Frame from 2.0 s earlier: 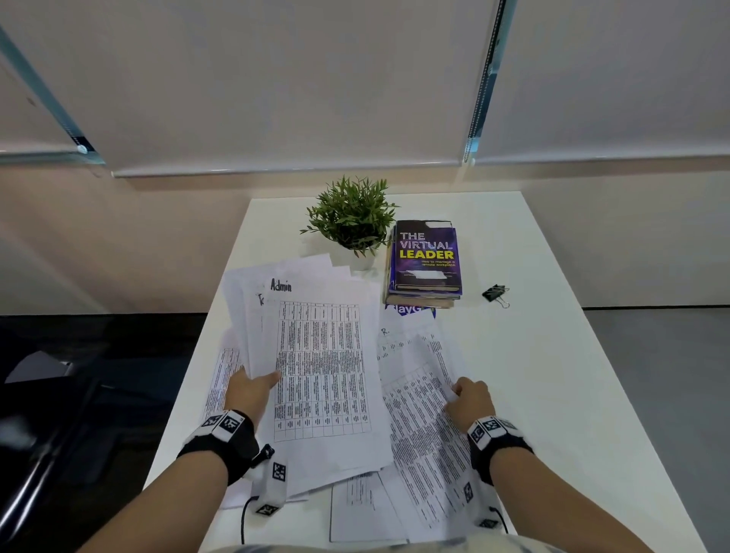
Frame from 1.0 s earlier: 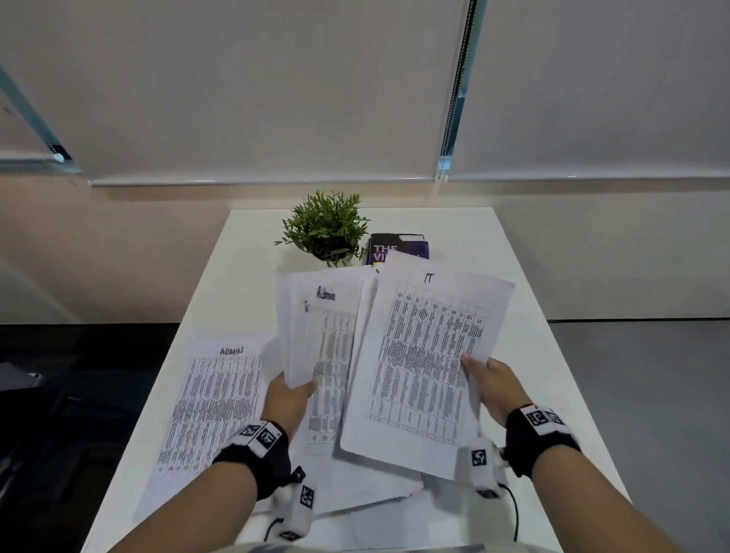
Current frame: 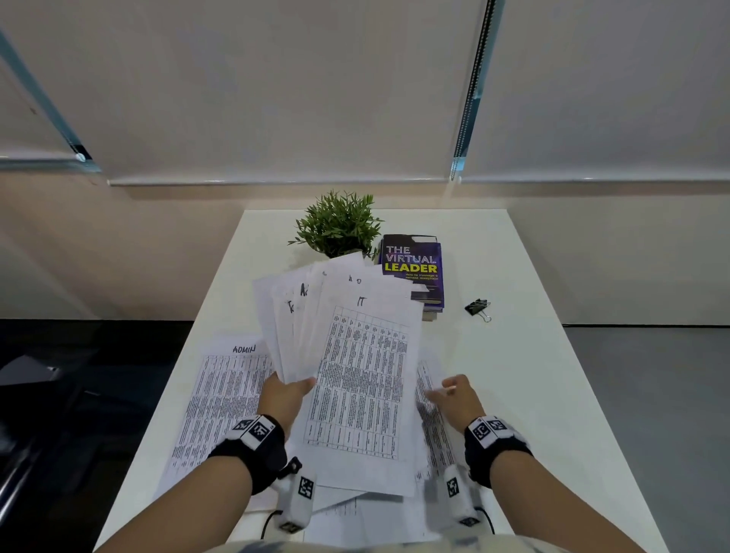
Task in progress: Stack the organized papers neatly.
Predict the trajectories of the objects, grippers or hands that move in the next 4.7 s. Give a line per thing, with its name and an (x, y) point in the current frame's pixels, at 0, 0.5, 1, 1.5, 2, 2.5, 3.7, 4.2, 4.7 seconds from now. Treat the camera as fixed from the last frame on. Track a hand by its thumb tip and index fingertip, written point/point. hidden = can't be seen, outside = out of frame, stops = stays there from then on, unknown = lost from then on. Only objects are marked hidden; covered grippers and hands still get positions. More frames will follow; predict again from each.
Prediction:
stack of printed papers: (351, 376) (295, 384) (275, 392) (272, 389) (263, 390) (277, 388) (346, 377) (357, 389) (361, 351)
printed sheets headed I.T: (431, 439) (400, 431) (377, 440) (375, 442) (382, 434) (385, 433) (426, 352) (452, 352) (430, 329)
left hand: (314, 380)/(304, 367) (256, 391)/(244, 386) (235, 398)/(218, 390) (233, 394)/(222, 386) (222, 395)/(213, 386) (238, 395)/(227, 386) (353, 381)/(350, 384) (349, 384)/(343, 370) (351, 351)/(363, 363)
right hand: (424, 392)/(443, 386) (450, 429)/(451, 423) (403, 430)/(411, 428) (421, 425)/(408, 417) (413, 403)/(422, 388) (417, 410)/(414, 405) (480, 341)/(479, 308) (499, 343)/(496, 330) (478, 316)/(476, 304)

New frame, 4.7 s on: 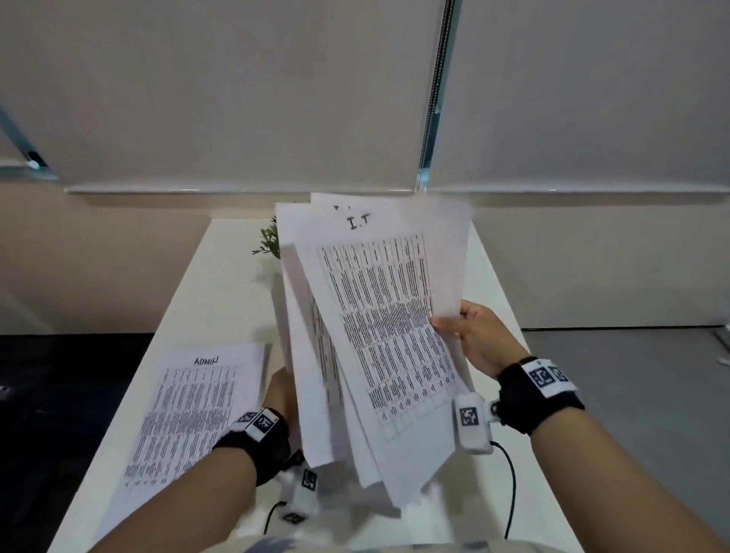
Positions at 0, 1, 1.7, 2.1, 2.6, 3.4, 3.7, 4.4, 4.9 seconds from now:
stack of printed papers: (319, 359) (371, 336) (386, 355) (381, 330) (383, 291) (376, 364) stops
left hand: (309, 360)/(322, 372) (343, 337)/(314, 339) (352, 353)/(349, 322) (336, 298)/(331, 289) (319, 283)/(325, 281) (317, 355)/(309, 349) (310, 329)/(301, 346) (296, 334)/(295, 336) (301, 354)/(296, 353)
right hand: (428, 323)/(428, 311) (428, 356)/(430, 337) (428, 351)/(427, 318) (428, 345)/(429, 330) (451, 337)/(445, 336) (437, 372)/(439, 361) (447, 355)/(448, 324) (455, 347)/(451, 332) (462, 347)/(459, 345)

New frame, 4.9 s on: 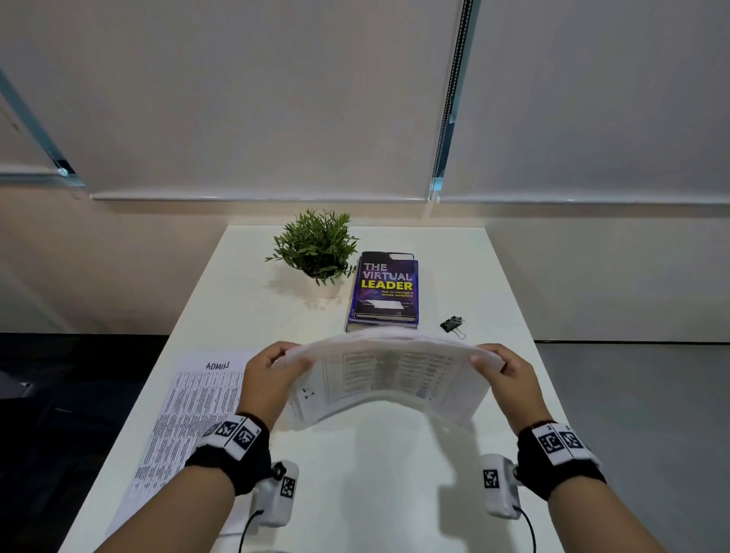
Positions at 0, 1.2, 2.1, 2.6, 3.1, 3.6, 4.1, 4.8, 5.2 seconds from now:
stack of printed papers: (388, 374) (386, 389) (385, 390) (390, 367) (400, 364) (370, 363) (217, 418) (209, 441) (286, 395)
left hand: (310, 362)/(306, 362) (330, 385)/(325, 373) (328, 387)/(318, 378) (366, 345)/(362, 338) (351, 336)/(350, 326) (327, 377)/(327, 362) (172, 405)/(170, 399) (170, 431)/(169, 424) (237, 383)/(242, 376)
right hand: (473, 361)/(471, 359) (456, 402)/(447, 381) (449, 404)/(448, 380) (404, 352)/(413, 354) (426, 362)/(427, 349) (402, 380)/(410, 386) (238, 422)/(253, 419) (242, 436)/(261, 431) (306, 411)/(336, 394)

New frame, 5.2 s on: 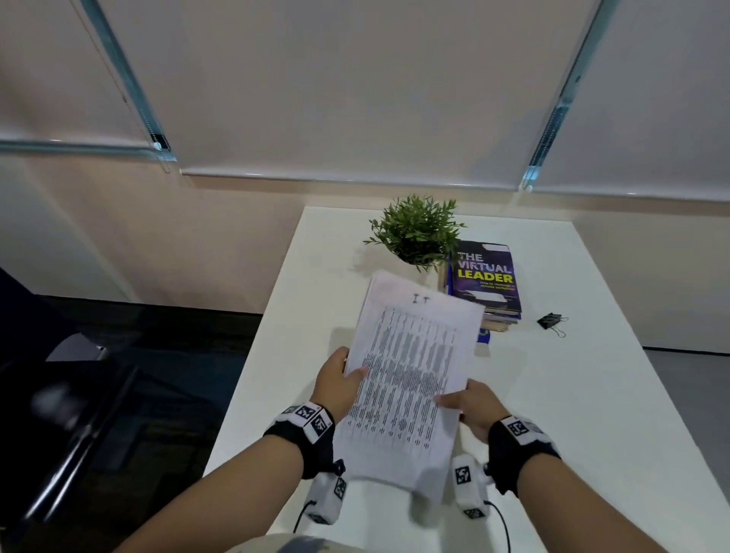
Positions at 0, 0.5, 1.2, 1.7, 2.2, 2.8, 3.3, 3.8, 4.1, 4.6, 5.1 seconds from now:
stack of printed papers: (405, 382) (494, 373) (489, 320) (534, 342) (506, 386) (507, 394) (506, 374) (526, 348) (538, 360) (522, 351) (520, 353)
left hand: (362, 366)/(364, 359) (463, 369)/(460, 355) (476, 317)/(453, 301) (440, 329)/(438, 311) (447, 390)/(433, 374) (446, 397)/(430, 377) (455, 370)/(445, 363) (485, 335)/(478, 336) (474, 302)/(466, 301) (471, 321)/(466, 318) (459, 305)/(462, 294)
right hand: (427, 399)/(444, 384) (520, 392)/(524, 370) (565, 390)/(546, 380) (602, 363)/(585, 367) (566, 395)/(559, 388) (567, 411)/(559, 387) (583, 361)/(627, 320) (526, 331)/(542, 331) (567, 326)/(560, 317) (546, 355)/(547, 334) (545, 339)/(544, 322)

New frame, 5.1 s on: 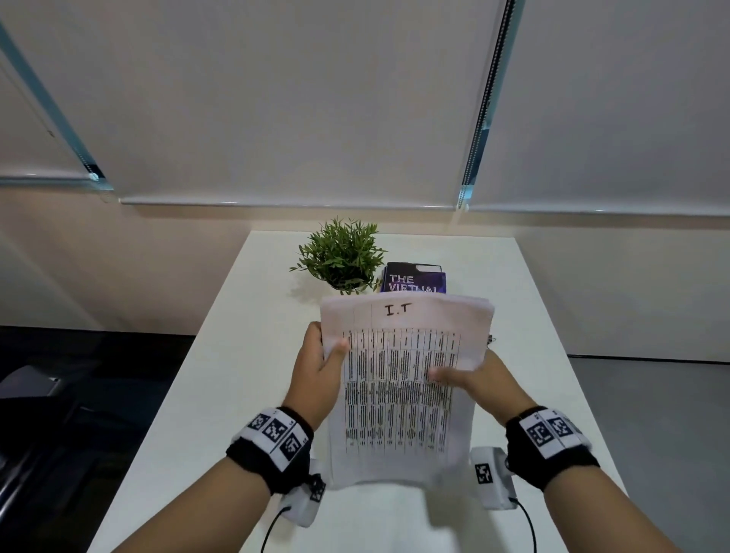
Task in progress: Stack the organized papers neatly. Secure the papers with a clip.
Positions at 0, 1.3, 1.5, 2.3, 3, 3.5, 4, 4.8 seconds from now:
stack of printed papers: (401, 388) (409, 455) (410, 460) (412, 464) (406, 466) stops
black binder clip: hidden (433, 369) (424, 383) (416, 354) (417, 422) (433, 448) (430, 462) (425, 442)
left hand: (342, 339)/(343, 328) (367, 399)/(367, 393) (368, 399)/(367, 392) (370, 400)/(369, 395) (363, 401)/(362, 397) stops
right hand: (428, 372)/(433, 352) (445, 368)/(451, 366) (434, 395)/(437, 379) (422, 359)/(418, 342) (423, 394)/(417, 402) (458, 472)/(414, 419) (428, 450)/(430, 450) (432, 443)/(430, 421)

